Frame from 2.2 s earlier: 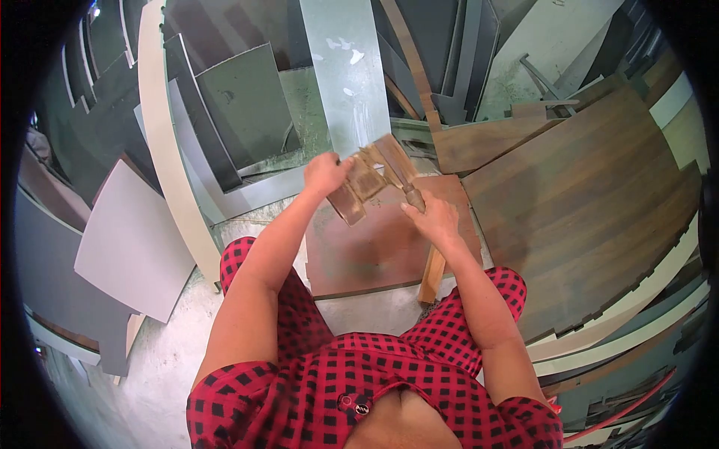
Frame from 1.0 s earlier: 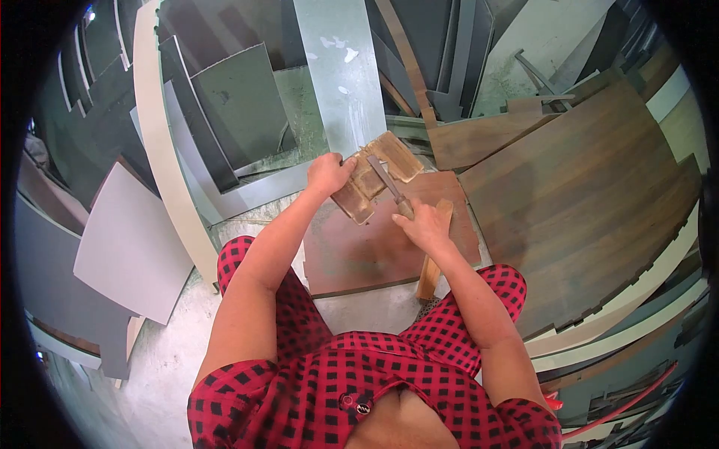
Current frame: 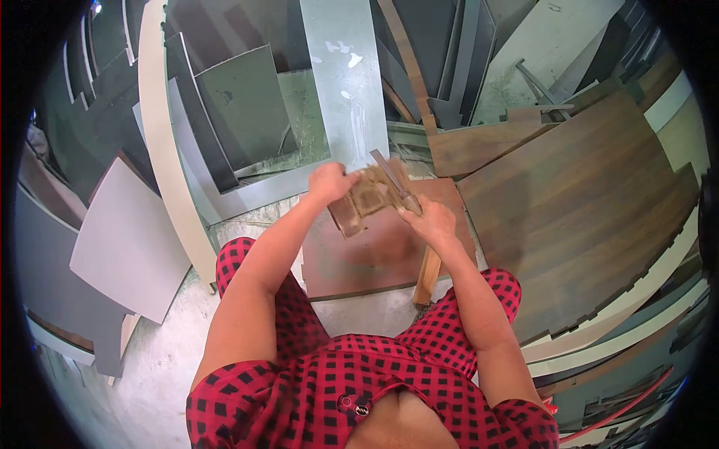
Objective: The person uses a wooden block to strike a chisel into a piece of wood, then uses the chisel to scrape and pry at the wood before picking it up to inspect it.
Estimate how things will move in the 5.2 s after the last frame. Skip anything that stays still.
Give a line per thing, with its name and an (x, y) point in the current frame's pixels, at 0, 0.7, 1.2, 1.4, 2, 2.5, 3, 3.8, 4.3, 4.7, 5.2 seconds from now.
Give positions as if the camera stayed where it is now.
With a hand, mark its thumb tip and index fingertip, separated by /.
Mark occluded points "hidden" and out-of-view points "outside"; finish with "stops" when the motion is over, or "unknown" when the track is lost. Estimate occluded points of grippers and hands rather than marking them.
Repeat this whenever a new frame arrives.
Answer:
chisel with wooden handle: (402, 191) (400, 199) (401, 200) (411, 197) (400, 202) (408, 201) (409, 205) (409, 206) (405, 203) stops
right hand: (404, 213)/(419, 206) (402, 223)/(417, 213) (404, 220)/(419, 211) (415, 221)/(429, 211) (401, 224)/(415, 212) (410, 223)/(426, 214) (413, 226)/(428, 219) (414, 227)/(428, 217) (406, 224)/(419, 214) stops

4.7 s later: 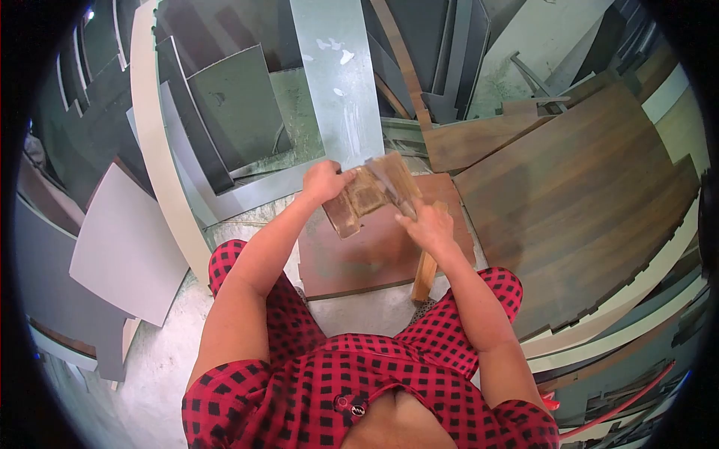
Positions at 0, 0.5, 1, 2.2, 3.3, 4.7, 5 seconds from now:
H-shaped brown wooden piece: (367, 194) (370, 198) (362, 192) (357, 232) (358, 242) stops
chisel with wooden handle: (398, 200) (398, 199) (404, 199) (422, 194) (393, 218) (341, 218) (340, 218)
left hand: (352, 173)/(334, 178) (356, 178)/(339, 181) (351, 172)/(333, 178) (344, 215)/(333, 216) (373, 198)/(370, 179) (352, 217)/(347, 213) (350, 220)/(345, 214)
right hand: (398, 220)/(415, 212) (399, 219)/(415, 212) (406, 219)/(422, 212) (419, 221)/(435, 204) (406, 231)/(413, 215) (413, 283)/(429, 274) (412, 281)/(428, 273)

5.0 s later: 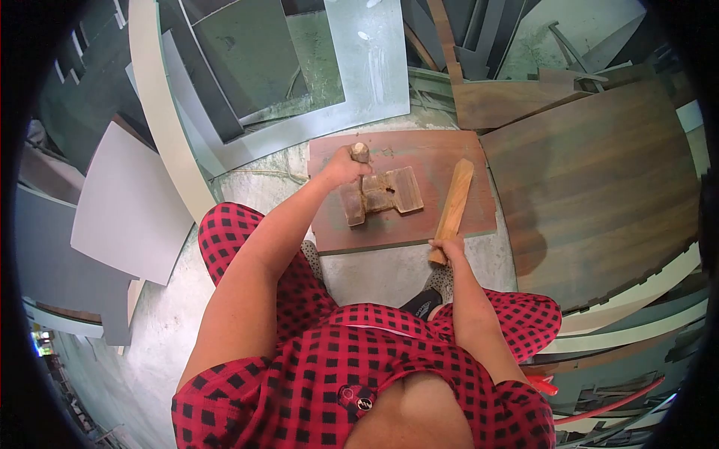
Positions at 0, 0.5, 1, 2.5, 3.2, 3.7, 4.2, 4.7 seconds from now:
chisel with wooden handle: (361, 168) (364, 169) (360, 168) (354, 164) (358, 161) (360, 159) (384, 159) (385, 161)
long light wooden block: (453, 211) (430, 175) (377, 158) (422, 159) (378, 182) (417, 166) (443, 164) (411, 155)
left hand: (372, 171)/(367, 164) (370, 178)/(367, 167) (370, 175)/(371, 166) (366, 169)/(361, 159) (369, 162)/(372, 146) (371, 164)/(366, 155) (393, 166)/(390, 158) (395, 167)/(393, 158)
right hand: (431, 242)/(448, 235) (426, 222)/(434, 205) (387, 239)/(404, 203) (417, 235)/(430, 200) (399, 246)/(412, 214) (420, 232)/(426, 208) (437, 223)/(446, 204) (420, 234)/(434, 209)

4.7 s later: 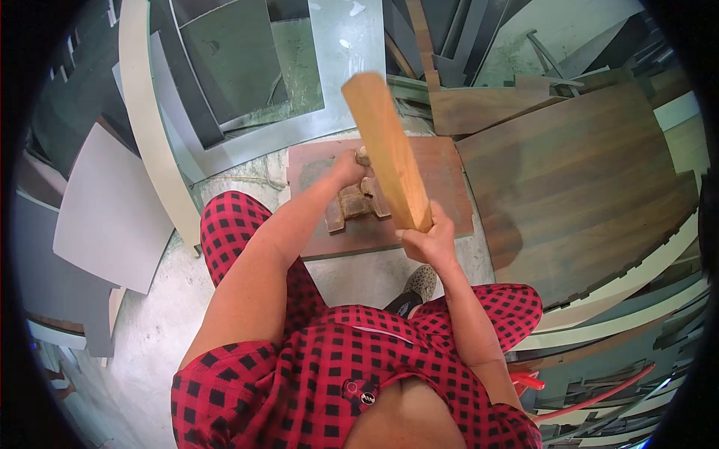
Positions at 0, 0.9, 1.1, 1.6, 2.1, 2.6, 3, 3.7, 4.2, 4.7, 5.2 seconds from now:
chisel with wooden handle: (364, 166) (361, 166) (360, 166) (363, 170) (362, 170) (361, 170) (362, 173) (360, 174) (349, 176) (343, 185) (340, 184)
long light wooden block: (390, 159) (384, 179) (390, 176) (412, 155) (383, 177) (390, 181) (400, 164) (386, 181) (408, 174) (389, 158) (371, 176)
left hand: (374, 172)/(371, 163) (373, 173)/(370, 161) (370, 172)/(367, 163) (373, 176)/(370, 167) (374, 172)/(372, 161) (375, 177)/(373, 165) (373, 180)/(371, 170) (375, 178)/(375, 169) (361, 184)/(357, 174) (353, 193)/(350, 182) (351, 192)/(351, 182)
right hand: (400, 235)/(413, 211) (400, 237)/(416, 213) (401, 238)/(412, 215) (410, 229)/(423, 206) (406, 241)/(419, 220) (401, 243)/(409, 221) (408, 238)/(420, 217) (408, 241)/(421, 226) (408, 229)/(417, 214) (395, 234)/(408, 214) (390, 243)/(402, 219)

